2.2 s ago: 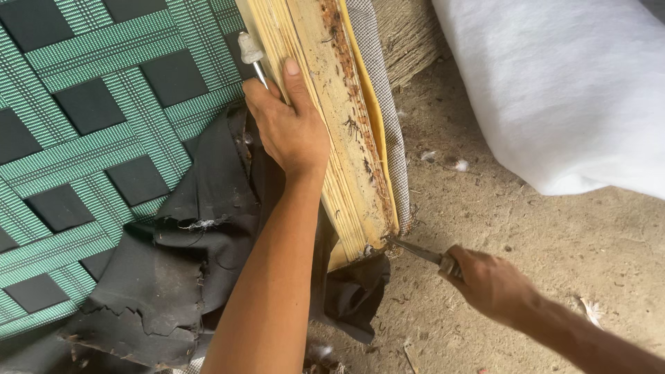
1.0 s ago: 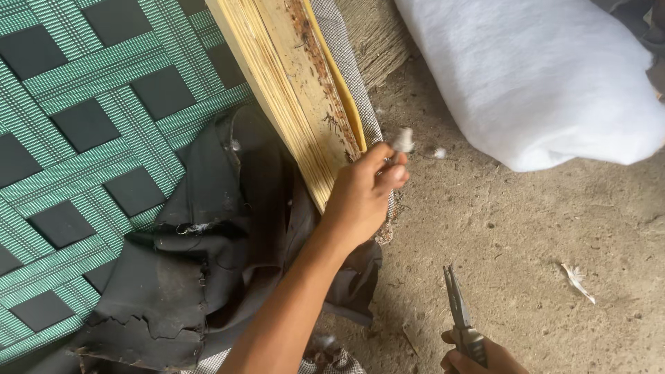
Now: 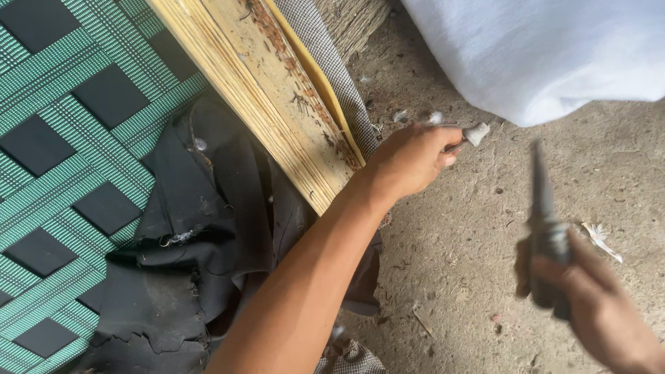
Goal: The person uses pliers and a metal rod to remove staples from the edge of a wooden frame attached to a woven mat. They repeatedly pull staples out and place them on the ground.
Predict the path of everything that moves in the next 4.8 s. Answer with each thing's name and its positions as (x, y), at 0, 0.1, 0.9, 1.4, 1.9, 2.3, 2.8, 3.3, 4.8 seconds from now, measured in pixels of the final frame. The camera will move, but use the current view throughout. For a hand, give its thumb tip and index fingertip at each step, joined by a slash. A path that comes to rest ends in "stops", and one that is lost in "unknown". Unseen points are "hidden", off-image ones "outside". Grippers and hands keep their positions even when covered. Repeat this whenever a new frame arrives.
blue-handled needle-nose pliers: (548, 234) (602, 191) (544, 128) (478, 180) (312, 226) (219, 263) (197, 272) (179, 283) hidden
metal rod with grey knob: (449, 148) (451, 154) (426, 171) (316, 209) (310, 230) hidden hidden hidden hidden
left hand: (450, 157)/(449, 162) (453, 162)/(462, 161) (429, 176)/(429, 179) (314, 201)/(314, 196) (310, 234)/(307, 222) (301, 238)/(297, 230) (320, 244)/(308, 232) (330, 243)/(319, 228) (321, 249)/(319, 230)
right hand: (545, 271)/(530, 253) (576, 222)/(570, 214) (515, 161)/(538, 120) (463, 210)/(484, 166) (335, 246)/(288, 213) (250, 258)/(233, 249) (249, 248)/(249, 241) (220, 275)/(200, 264) (262, 253)/(259, 257)

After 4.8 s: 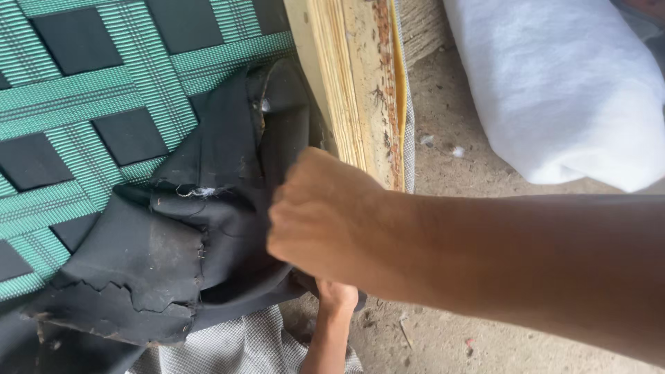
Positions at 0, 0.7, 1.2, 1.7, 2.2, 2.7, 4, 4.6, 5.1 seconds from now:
blue-handled needle-nose pliers: hidden (454, 181) (493, 280) (477, 283) (483, 285) (479, 292) (478, 295) (472, 296) (474, 299)
metal rod with grey knob: hidden (352, 221) (368, 224) (364, 225) (362, 228) (364, 228) (364, 238) (364, 234) (361, 231)
left hand: (332, 248)/(330, 229) (296, 221)/(317, 212) (358, 235)/(339, 235) (358, 234)/(330, 237) (347, 244)/(327, 245) (345, 239)/(329, 247) (348, 251)/(336, 255) (345, 248)/(337, 242) (342, 246)/(335, 241)
right hand: (328, 233)/(333, 235) (455, 212)/(436, 171) (493, 307)/(489, 272) (471, 303)/(472, 265) (475, 304)/(480, 272) (474, 314)/(479, 282) (475, 313)/(478, 288) (468, 316)/(472, 289) (470, 319)/(474, 291)

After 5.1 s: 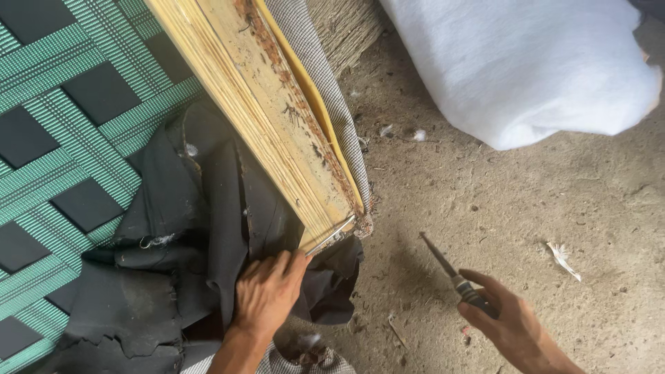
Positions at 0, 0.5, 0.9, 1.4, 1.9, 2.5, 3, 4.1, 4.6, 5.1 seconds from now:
blue-handled needle-nose pliers: (463, 287) (444, 289) (441, 281) stops
metal rod with grey knob: (322, 242) (325, 248) (328, 248) (388, 302) (414, 221) (399, 220) (399, 217) (391, 203) (397, 208) (400, 215)
left hand: (305, 261)/(298, 258) (313, 264)/(304, 262) (319, 263)/(311, 282) (374, 323)/(394, 335) (366, 280)/(353, 264) (342, 246)/(284, 215) stops
right hand: (460, 309)/(466, 278) (438, 308)/(446, 279) (438, 303)/(443, 271) (404, 320)/(390, 309) (433, 226)/(427, 223) (415, 223)/(410, 223) (413, 222)/(407, 215) (403, 201)/(400, 202) (410, 205)/(407, 205) (410, 216)/(409, 213)

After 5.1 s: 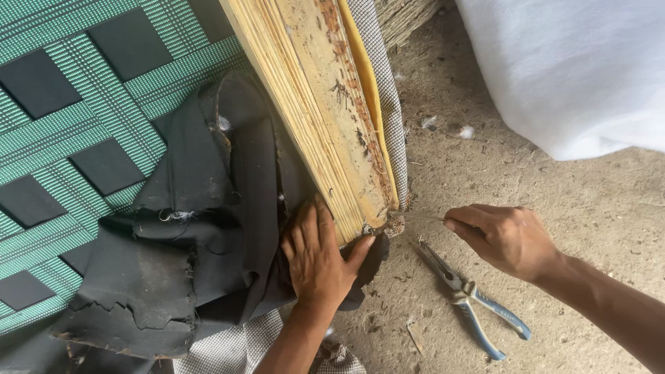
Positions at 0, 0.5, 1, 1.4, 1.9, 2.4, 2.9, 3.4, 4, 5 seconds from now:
metal rod with grey knob: (439, 218) (433, 225) (430, 226) (436, 220) (445, 212) (442, 213) (438, 216) (439, 217) (434, 210) (423, 212)
right hand: (450, 221)/(447, 217) (447, 231)/(444, 241) (445, 230)/(446, 243) (452, 224)/(459, 240) (463, 219)/(455, 213) (461, 214)/(457, 211) (455, 219)/(449, 221) (455, 218)/(460, 240) (444, 213)/(443, 213) (432, 205)/(456, 216)

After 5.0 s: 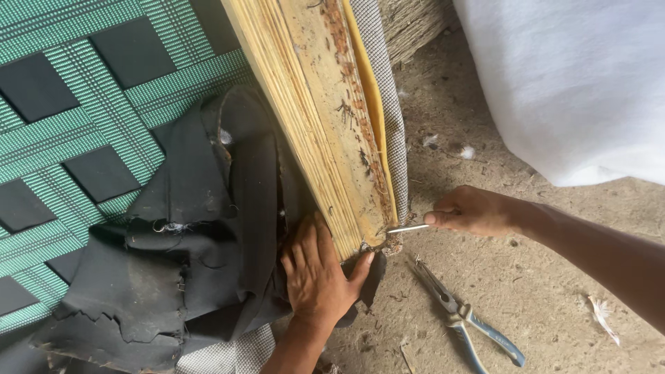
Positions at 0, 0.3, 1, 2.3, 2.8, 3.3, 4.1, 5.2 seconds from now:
blue-handled needle-nose pliers: (462, 318) (462, 318) (462, 318) (462, 318) (462, 318) (466, 310) (586, 242) (588, 222)
metal rod with grey knob: (421, 226) (414, 228) (465, 263) (430, 211) (476, 175) (491, 191) (490, 193) (480, 189)
left hand: (367, 256)/(314, 214) (367, 255)/(314, 214) (368, 256)/(316, 217) (407, 247)/(405, 227) (460, 202)/(466, 185) (474, 208)/(471, 206) (475, 209)/(474, 210) (462, 204)/(458, 208)
right hand: (430, 220)/(454, 232) (419, 233)/(426, 238) (480, 292)/(473, 281) (447, 211)/(455, 199) (506, 215)/(518, 186) (473, 346)/(482, 300) (573, 297)/(573, 260) (568, 256)/(604, 207)

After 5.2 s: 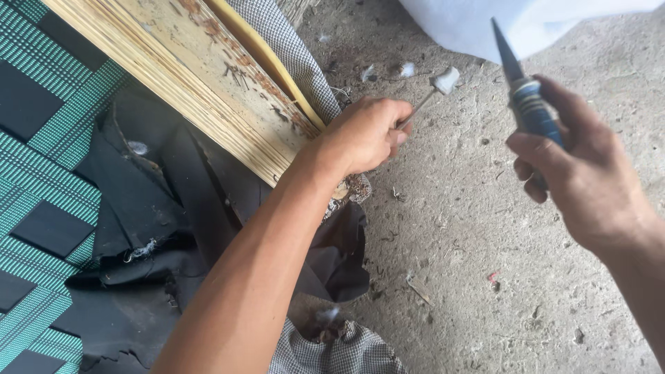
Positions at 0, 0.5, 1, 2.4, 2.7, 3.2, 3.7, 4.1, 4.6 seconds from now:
blue-handled needle-nose pliers: (527, 99) (513, 107) (594, 56) (494, 90) (479, 93) (645, 2) (541, 73) (569, 70) (461, 107)
metal rod with grey knob: (415, 111) (425, 108) (423, 116) (423, 128) (416, 123) (411, 120) (404, 116) (414, 117) (416, 133)
left hand: (403, 133)/(402, 139) (406, 134)/(404, 136) (407, 135)/(413, 131) (403, 150)/(408, 146) (397, 149)/(412, 140) (400, 149)/(404, 143) (394, 132)/(394, 134) (402, 136)/(394, 145) (394, 150)/(398, 152)
right hand: (516, 143)/(540, 76) (507, 147)/(533, 95) (580, 96)/(573, 80) (544, 116)/(549, 99) (599, 30)/(575, 40) (564, 59)/(586, 17) (535, 113)/(557, 59) (564, 117)/(590, 62) (501, 128)/(500, 76)

